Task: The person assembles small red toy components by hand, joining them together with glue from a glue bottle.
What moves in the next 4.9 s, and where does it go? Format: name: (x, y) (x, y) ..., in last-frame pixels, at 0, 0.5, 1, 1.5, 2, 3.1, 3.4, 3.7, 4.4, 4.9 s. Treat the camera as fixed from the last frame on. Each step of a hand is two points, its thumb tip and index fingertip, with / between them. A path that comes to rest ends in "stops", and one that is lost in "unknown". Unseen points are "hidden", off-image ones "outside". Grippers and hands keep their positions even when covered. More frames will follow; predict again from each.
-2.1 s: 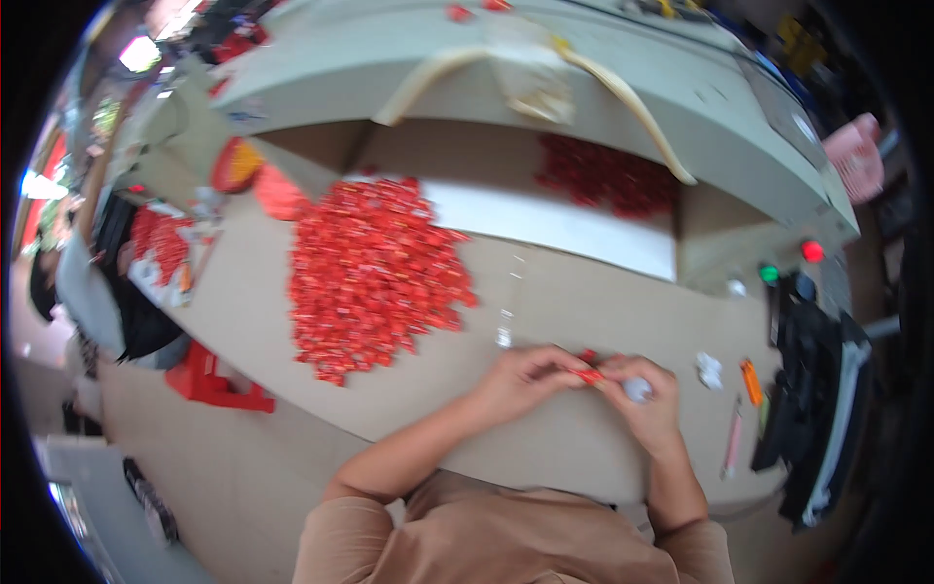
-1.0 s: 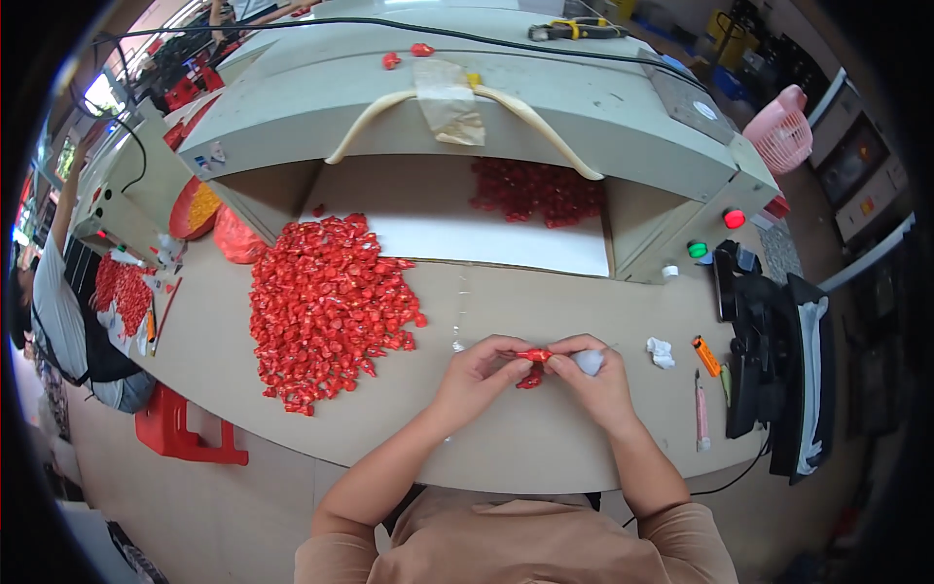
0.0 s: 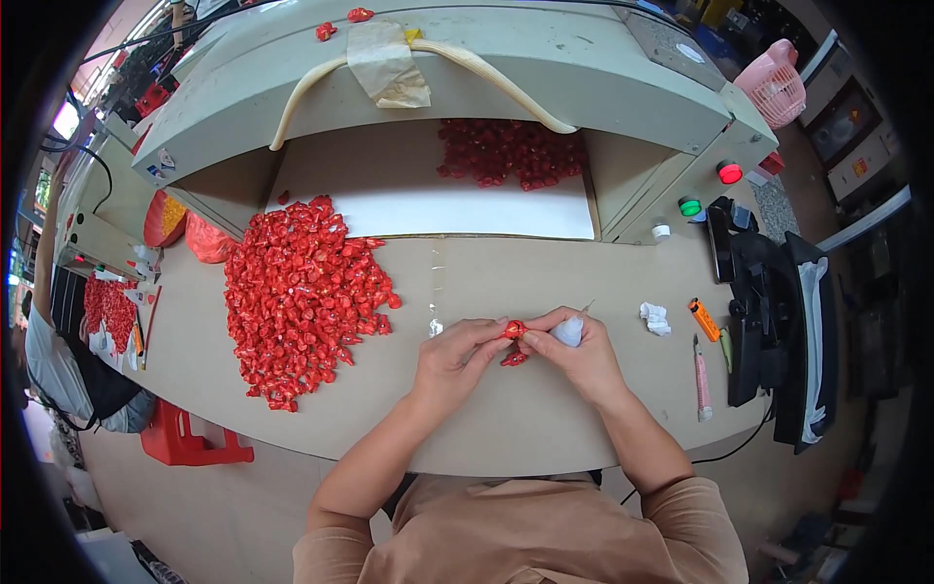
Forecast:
small white glue bottle: (569, 331) (564, 330) (572, 332) (560, 331) (562, 337) (570, 325) (582, 323) (575, 331) (573, 356) (573, 342)
joined red toy piece: (514, 330) (508, 329) (514, 332) (503, 323) (509, 325) (511, 324) (517, 329) (521, 334) (520, 351) (520, 340)
right hand: (533, 334)/(530, 329) (529, 332)/(524, 331) (535, 331)/(534, 328) (524, 329)/(522, 326) (526, 335)/(522, 329) (532, 328)/(528, 322) (541, 328)/(534, 318) (538, 339)/(532, 322) (535, 357)/(537, 343) (535, 348)/(534, 333)

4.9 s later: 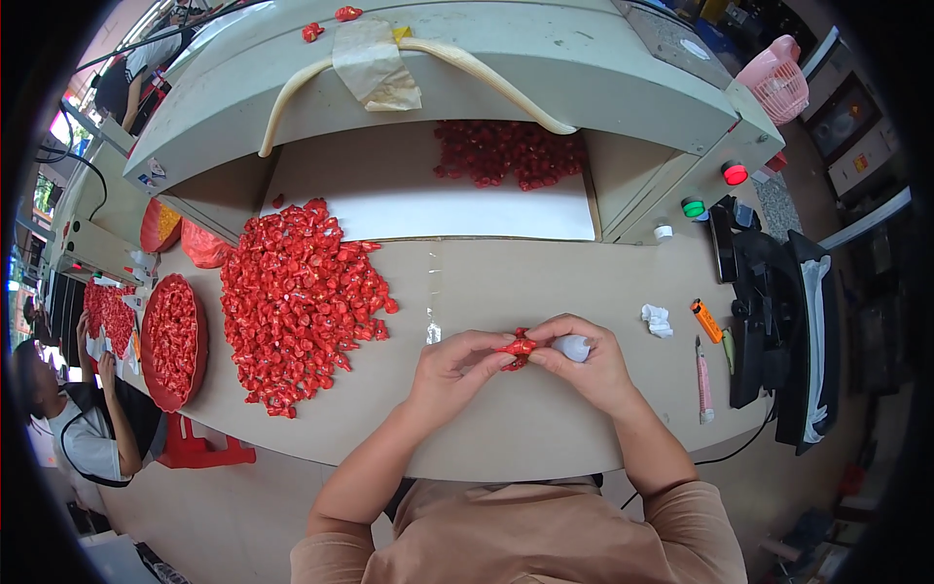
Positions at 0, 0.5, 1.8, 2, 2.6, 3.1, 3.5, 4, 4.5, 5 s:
small white glue bottle: (574, 347) (569, 341) (560, 347) (561, 346) (602, 314) (605, 303) (592, 312) (616, 315) (600, 333) (581, 343)
red cone-shaped toy part: hidden hidden hidden hidden hidden hidden (492, 328) (503, 334) (504, 331) (507, 338)
left hand: (506, 359)/(510, 344) (504, 349)/(507, 326) (503, 352)/(507, 335) (502, 350)/(506, 333) (515, 349)/(516, 332) (372, 283)/(369, 268) (497, 338)/(497, 319) (501, 343)/(509, 321) (490, 327)/(513, 324) (494, 327)/(520, 332)
right hand: (535, 354)/(533, 339) (533, 346)/(532, 335) (525, 349)/(528, 347) (526, 348)/(529, 345) (570, 303)/(564, 292) (575, 297)/(586, 275) (577, 330)/(580, 298) (632, 324)/(616, 304) (603, 337)/(604, 318) (562, 351)/(581, 332)

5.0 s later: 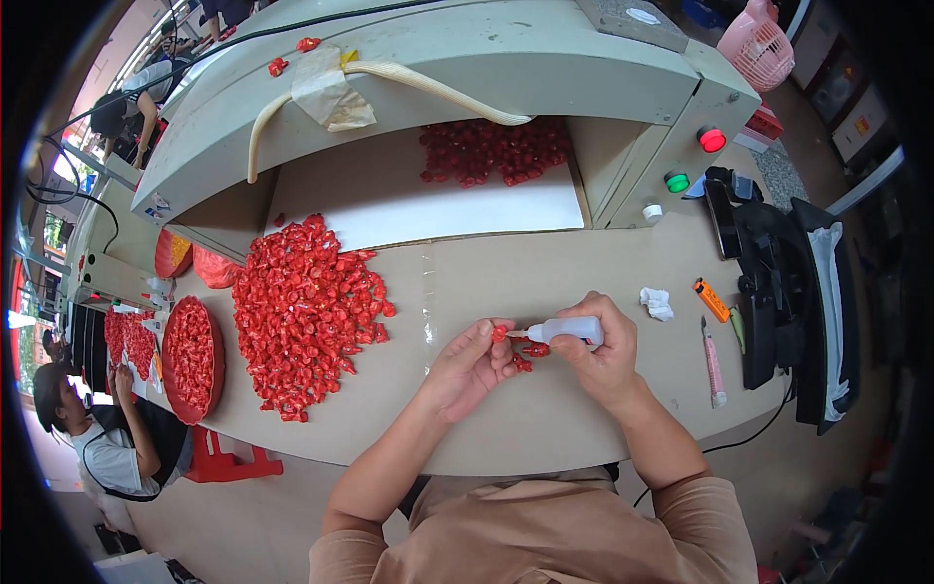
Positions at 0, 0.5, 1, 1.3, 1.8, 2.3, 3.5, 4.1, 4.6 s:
small white glue bottle: (568, 331) (565, 331) (567, 327) (569, 328) (567, 329) (565, 333) (523, 171) (531, 284) (505, 351)
red cone-shaped toy part: (499, 333) (500, 336) (500, 334) (499, 330) (495, 326) (495, 325) (454, 290) (447, 290) (466, 297)
small red toy part: hidden hidden hidden hidden hidden hidden hidden (487, 277) (475, 333)
left hand: (485, 323)/(511, 326) (487, 325)/(511, 326) (485, 323)/(512, 325) (483, 322)/(505, 322) (478, 320)/(497, 316) (478, 320)/(498, 314) (437, 296)/(459, 278) (436, 303)/(455, 286) (452, 307)/(474, 294)
right hand: (547, 340)/(568, 321) (541, 343)/(564, 322) (544, 339)/(569, 322) (542, 341)/(569, 320) (542, 341)/(567, 321) (538, 345)/(565, 322) (510, 183)/(519, 165) (489, 291)/(500, 274) (489, 351)/(478, 329)

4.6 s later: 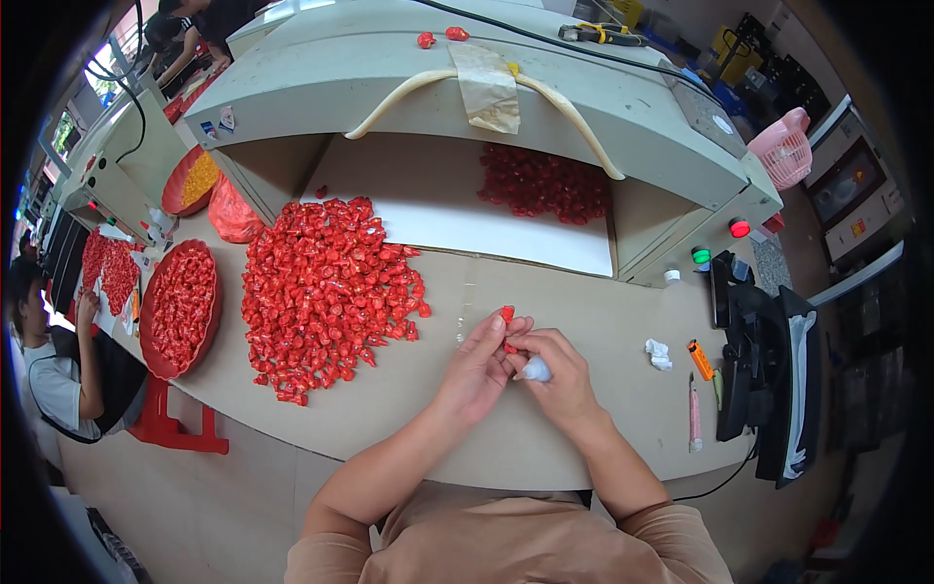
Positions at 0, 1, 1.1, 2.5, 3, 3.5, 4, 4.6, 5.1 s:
small white glue bottle: (536, 369) (614, 354) (610, 355) (597, 371) (582, 360) (588, 360) (591, 347) stops
red cone-shaped toy part: (506, 314) (536, 335) (536, 337) (545, 355) (529, 354) (539, 353) (542, 340) (550, 338) (545, 345)
small red toy part: (511, 347) (560, 327) (556, 328) (552, 357) (536, 355) (547, 353) (549, 339) (557, 337) (551, 343)
left hand: (494, 320)/(512, 313) (516, 344)/(532, 330) (515, 344)/(531, 329) (530, 362)/(538, 352) (523, 357)/(529, 351) (529, 360)/(532, 357) (535, 348)/(538, 345) unknown
right hand: (518, 367)/(518, 345) (571, 345)/(572, 327) (567, 346)/(568, 329) (559, 365)/(559, 355) (550, 361)/(549, 352) (557, 361)/(556, 354) (561, 348)/(561, 342) (564, 351)/(564, 342) (560, 355)/(559, 347)

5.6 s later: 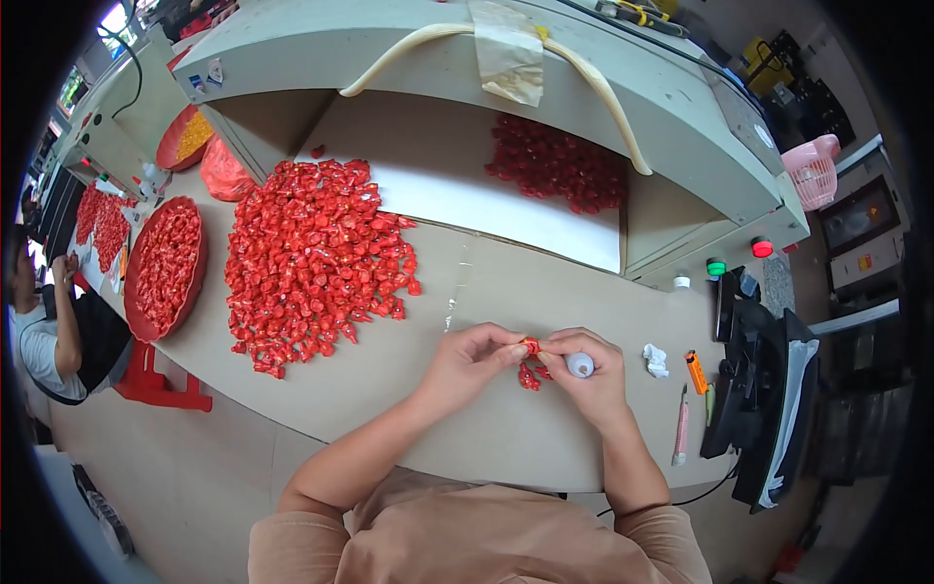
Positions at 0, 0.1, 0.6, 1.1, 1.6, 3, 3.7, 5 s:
small white glue bottle: (579, 365) (581, 367) (584, 365) (588, 358) (587, 354) (612, 330) (595, 337) (604, 365)
red cone-shaped toy part: hidden hidden hidden hidden hidden hidden (514, 318) (527, 339)
left hand: (517, 349)/(524, 343) (520, 350)/(526, 345) (518, 346)/(526, 336) (518, 348)/(524, 334) (520, 353)/(526, 339) (498, 336)/(498, 323) (509, 307)/(514, 309) (519, 329)/(530, 343)
right hand: (544, 359)/(544, 345) (545, 360)/(546, 347) (548, 356)/(551, 344) (553, 351)/(550, 337) (551, 353)/(547, 345) (583, 320)/(580, 304) (573, 352)/(586, 335) (578, 374)/(606, 355)

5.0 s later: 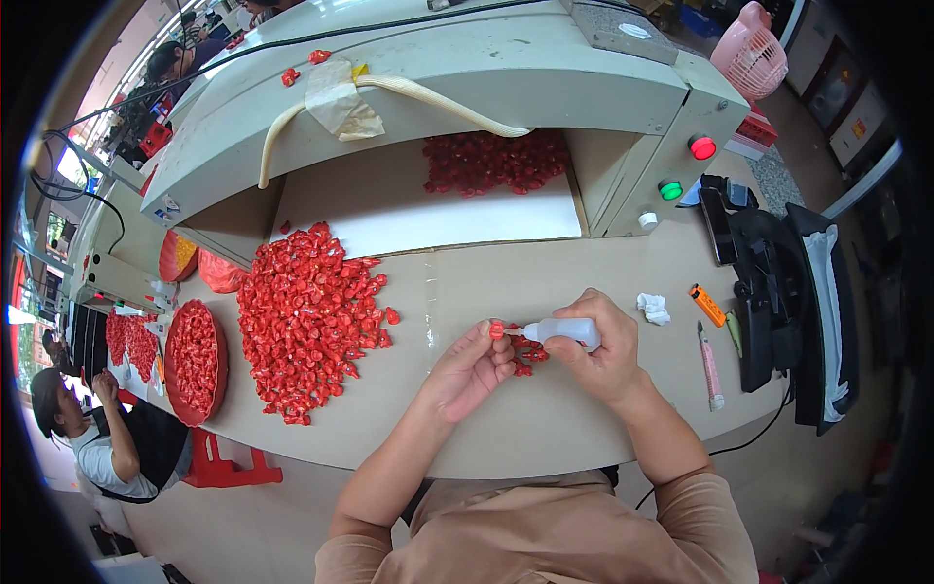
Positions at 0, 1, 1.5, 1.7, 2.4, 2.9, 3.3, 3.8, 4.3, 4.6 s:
small white glue bottle: (563, 331) (563, 331) (563, 330) (564, 329) (560, 334) (554, 281) (521, 190) (506, 200) (541, 309) (553, 316)
red cone-shaped toy part: (496, 328) (498, 329) (497, 325) (495, 323) (493, 321) (480, 308) (456, 292) (444, 285) (475, 302) (488, 310)
small red toy part: hidden hidden hidden hidden hidden hidden hidden (481, 206) (503, 297) (516, 311)
left hand: (485, 322)/(500, 332) (484, 321)/(505, 330) (482, 322)/(498, 328) (479, 319)/(494, 325) (479, 319)/(493, 319) (464, 311)/(481, 310) (443, 299)/(458, 297) (431, 294)/(446, 286) (458, 307)/(477, 298) (471, 312)/(490, 304)
right hand: (537, 348)/(564, 321) (536, 344)/(563, 319) (535, 343)/(566, 321) (535, 343)/(566, 321) (532, 346)/(559, 328) (544, 294)/(558, 277) (503, 199)/(515, 191) (483, 214)/(490, 198) (511, 308)/(508, 289) (521, 318)/(522, 302)

